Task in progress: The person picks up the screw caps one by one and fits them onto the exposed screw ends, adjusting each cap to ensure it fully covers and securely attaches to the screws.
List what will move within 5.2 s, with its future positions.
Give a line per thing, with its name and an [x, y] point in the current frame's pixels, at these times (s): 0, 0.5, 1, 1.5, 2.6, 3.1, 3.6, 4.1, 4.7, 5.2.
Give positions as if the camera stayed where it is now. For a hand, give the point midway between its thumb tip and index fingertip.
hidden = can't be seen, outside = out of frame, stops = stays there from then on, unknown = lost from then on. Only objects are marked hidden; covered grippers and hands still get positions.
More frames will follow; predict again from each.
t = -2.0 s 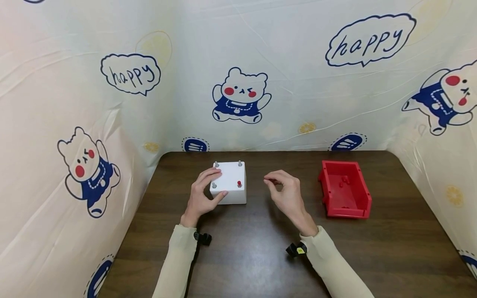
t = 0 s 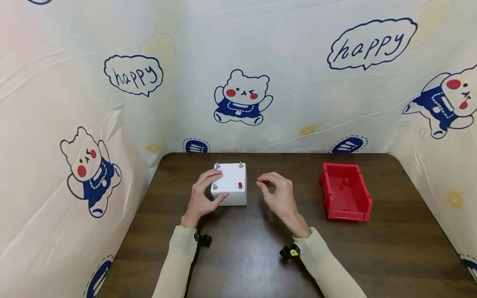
small red screw cap: [258, 181] [253, 182] [250, 181] [247, 180] [240, 178] [236, 178] [230, 179] [228, 180] [226, 181] [223, 181]
right hand: [250, 182] [246, 183] [243, 182] [240, 181] [232, 179] [228, 179] [223, 180] [222, 181] [218, 181] [216, 182]

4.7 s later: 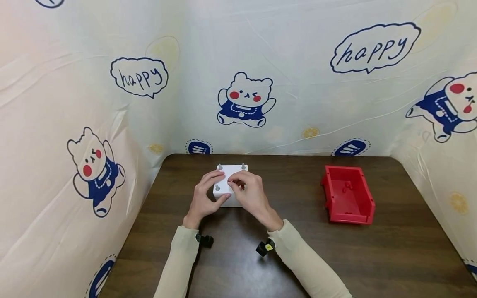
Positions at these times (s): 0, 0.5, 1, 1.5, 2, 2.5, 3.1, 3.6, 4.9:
small red screw cap: [229, 182] [226, 183] [224, 182] [222, 182] [221, 182] [219, 182] stops
right hand: [221, 182] [219, 183] [217, 183] [214, 182] [213, 181] [212, 181] [210, 181] stops

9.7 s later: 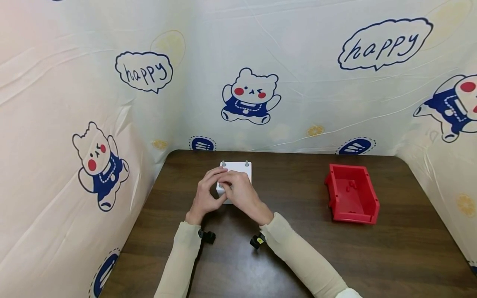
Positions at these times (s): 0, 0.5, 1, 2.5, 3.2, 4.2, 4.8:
right hand: [211, 182] [212, 180] [215, 179] [231, 178] [237, 179] [244, 180] [250, 181]

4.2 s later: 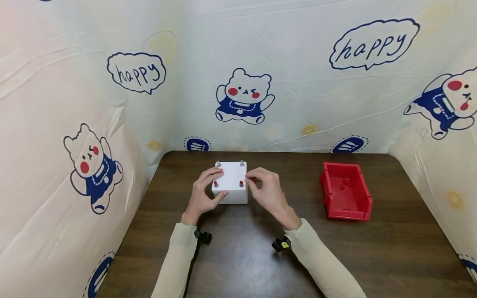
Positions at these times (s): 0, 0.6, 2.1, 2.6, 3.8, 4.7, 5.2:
right hand: [238, 179] [245, 180] [259, 180] [264, 179] [277, 179] [288, 177] [293, 177]

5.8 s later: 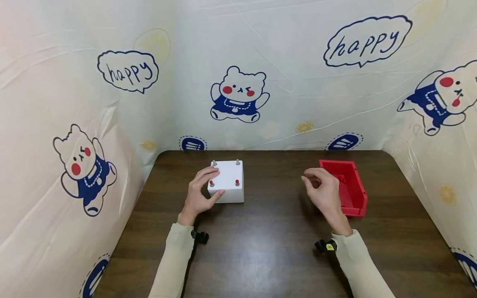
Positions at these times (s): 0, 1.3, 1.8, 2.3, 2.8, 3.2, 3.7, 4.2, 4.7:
right hand: [297, 176] [313, 175] [322, 175] [326, 176] [329, 175] stops

